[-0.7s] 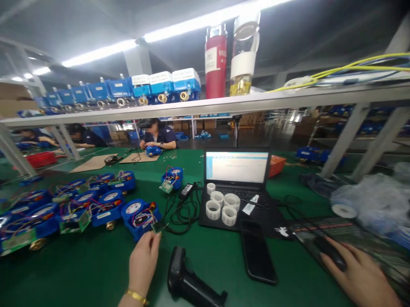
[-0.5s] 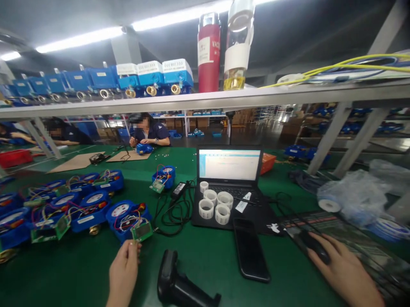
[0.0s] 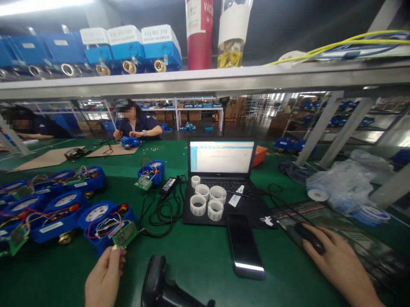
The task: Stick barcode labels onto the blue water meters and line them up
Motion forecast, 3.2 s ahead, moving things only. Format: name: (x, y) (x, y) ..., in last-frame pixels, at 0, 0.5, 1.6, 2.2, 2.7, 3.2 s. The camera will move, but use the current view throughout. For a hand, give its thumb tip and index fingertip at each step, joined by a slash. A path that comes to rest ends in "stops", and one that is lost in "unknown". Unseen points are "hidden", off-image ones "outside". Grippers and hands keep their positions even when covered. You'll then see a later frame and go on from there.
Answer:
left hand: (121, 248)/(123, 254) (124, 246)/(124, 253) (121, 251)/(113, 235) (117, 255)/(120, 239) (128, 246)/(116, 238) (126, 246)/(116, 238)

